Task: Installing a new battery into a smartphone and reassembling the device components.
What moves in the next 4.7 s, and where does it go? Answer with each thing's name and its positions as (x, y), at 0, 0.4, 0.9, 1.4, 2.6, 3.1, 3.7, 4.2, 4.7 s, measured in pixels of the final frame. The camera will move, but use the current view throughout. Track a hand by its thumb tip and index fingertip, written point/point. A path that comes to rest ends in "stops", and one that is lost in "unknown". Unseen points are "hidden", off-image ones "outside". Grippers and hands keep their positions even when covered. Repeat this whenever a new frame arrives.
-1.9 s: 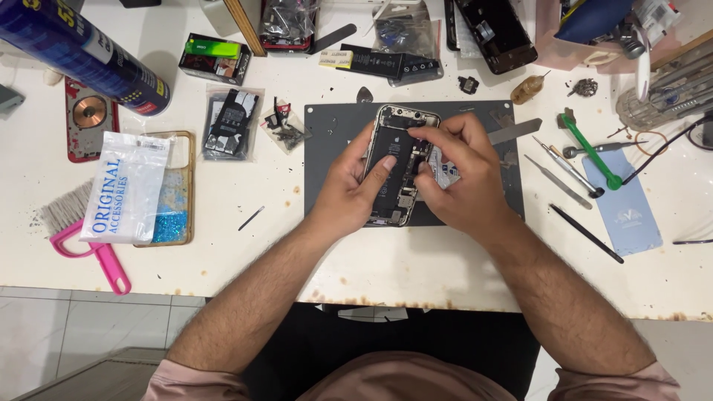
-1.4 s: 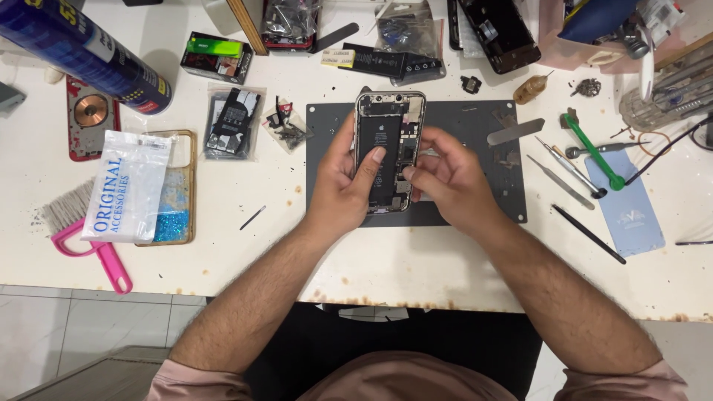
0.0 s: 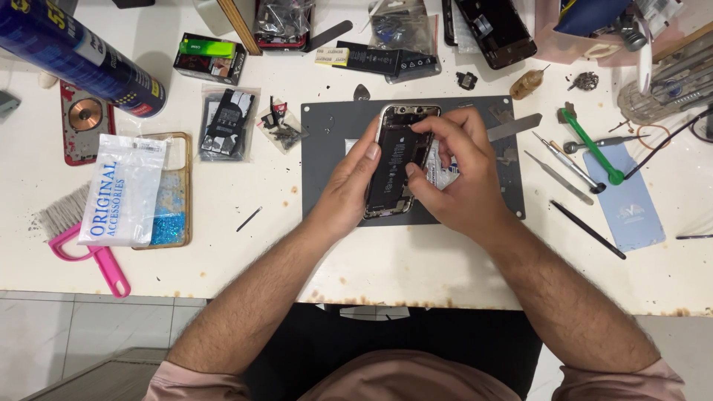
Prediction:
left hand: (375, 150)/(386, 113) (379, 152)/(382, 110) (373, 146)/(373, 107) (390, 170)/(375, 112) (371, 152)/(384, 117) (372, 150)/(385, 114) (374, 153)/(386, 119) (367, 154)/(388, 123) (361, 145)/(383, 117)
right hand: (412, 165)/(416, 126) (416, 162)/(411, 125) (418, 163)/(408, 124) (417, 165)/(405, 123) (414, 149)/(408, 133) (412, 149)/(409, 135) (413, 145)/(410, 131) (406, 143)/(398, 130) (407, 142)/(395, 128)

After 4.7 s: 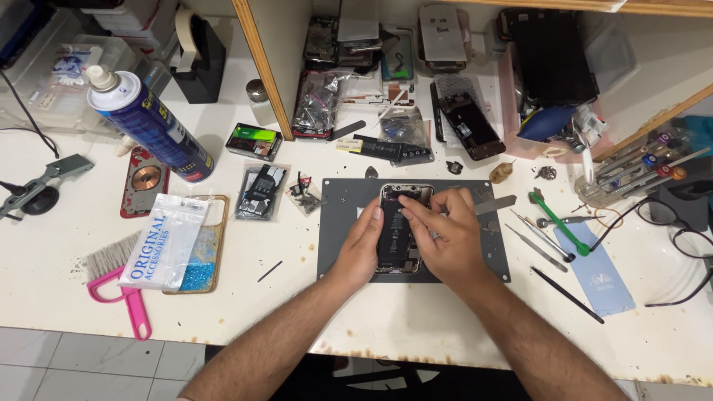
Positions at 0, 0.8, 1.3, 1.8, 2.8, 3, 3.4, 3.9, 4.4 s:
open smartphone body with black battery: (402, 228) (389, 218) (384, 215) (385, 216) stops
left hand: (373, 210)/(390, 191) (388, 216)/(381, 183) (383, 211)/(373, 179) (385, 213)/(383, 191) (385, 218)/(381, 191) (388, 217)/(383, 190) (392, 221)/(383, 187) stops
right hand: (410, 210)/(400, 198) (423, 211)/(428, 185) (390, 243)/(399, 201) (402, 232)/(399, 203) (402, 237)/(395, 212) (405, 234)/(397, 209) (404, 234)/(397, 210) stops

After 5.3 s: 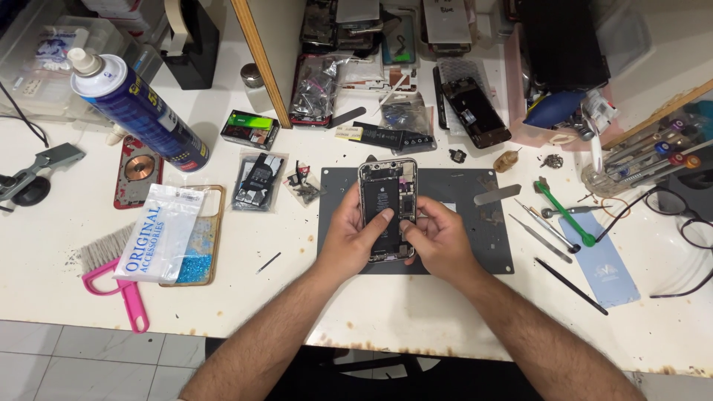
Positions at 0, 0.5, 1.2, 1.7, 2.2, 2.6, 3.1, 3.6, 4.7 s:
open smartphone body with black battery: (388, 209) (386, 209) (389, 209) (387, 208) (387, 208) (386, 207) (394, 209) (396, 228) (400, 232)
left hand: (388, 212)/(379, 176) (385, 204)/(382, 175) (386, 206)/(383, 176) (385, 204)/(381, 172) (377, 204)/(378, 174) (368, 199)/(374, 171) (343, 187)/(335, 166) (383, 257)/(380, 195) (382, 265)/(384, 201)
right hand: (404, 230)/(399, 208) (405, 228)/(397, 207) (405, 227)/(398, 209) (401, 225)/(397, 205) (402, 224)/(397, 204) (401, 222)/(400, 198) (401, 251)/(411, 188) (409, 262)/(406, 203) (462, 149)/(502, 119)

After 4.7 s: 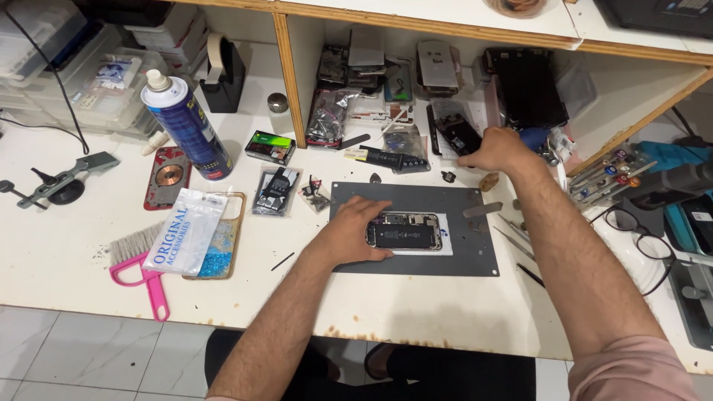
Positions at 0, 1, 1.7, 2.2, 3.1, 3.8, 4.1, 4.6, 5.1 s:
black phone screen assembly: (460, 136) (398, 201) (407, 204) stops
left hand: (388, 258)/(390, 204) (389, 207)/(387, 188) (389, 210)/(395, 197) stops
right hand: (454, 167)/(485, 145) (429, 208)/(417, 184) (436, 205)/(432, 198) (437, 220)/(438, 211) (417, 225)/(405, 219) (418, 224)/(405, 219) (418, 222)/(405, 217) (418, 223)/(405, 220) (413, 231)/(406, 222)

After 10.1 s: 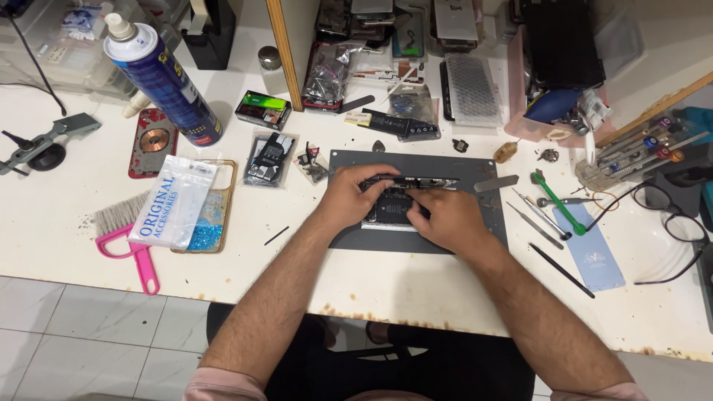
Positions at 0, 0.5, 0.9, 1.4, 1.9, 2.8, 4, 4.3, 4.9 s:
right hand: (416, 203)/(408, 193) (417, 202)/(408, 193) (416, 202)/(409, 193) (419, 197)/(407, 192) (418, 195)/(407, 190) (410, 212)/(408, 196) (403, 198)/(398, 189) stops

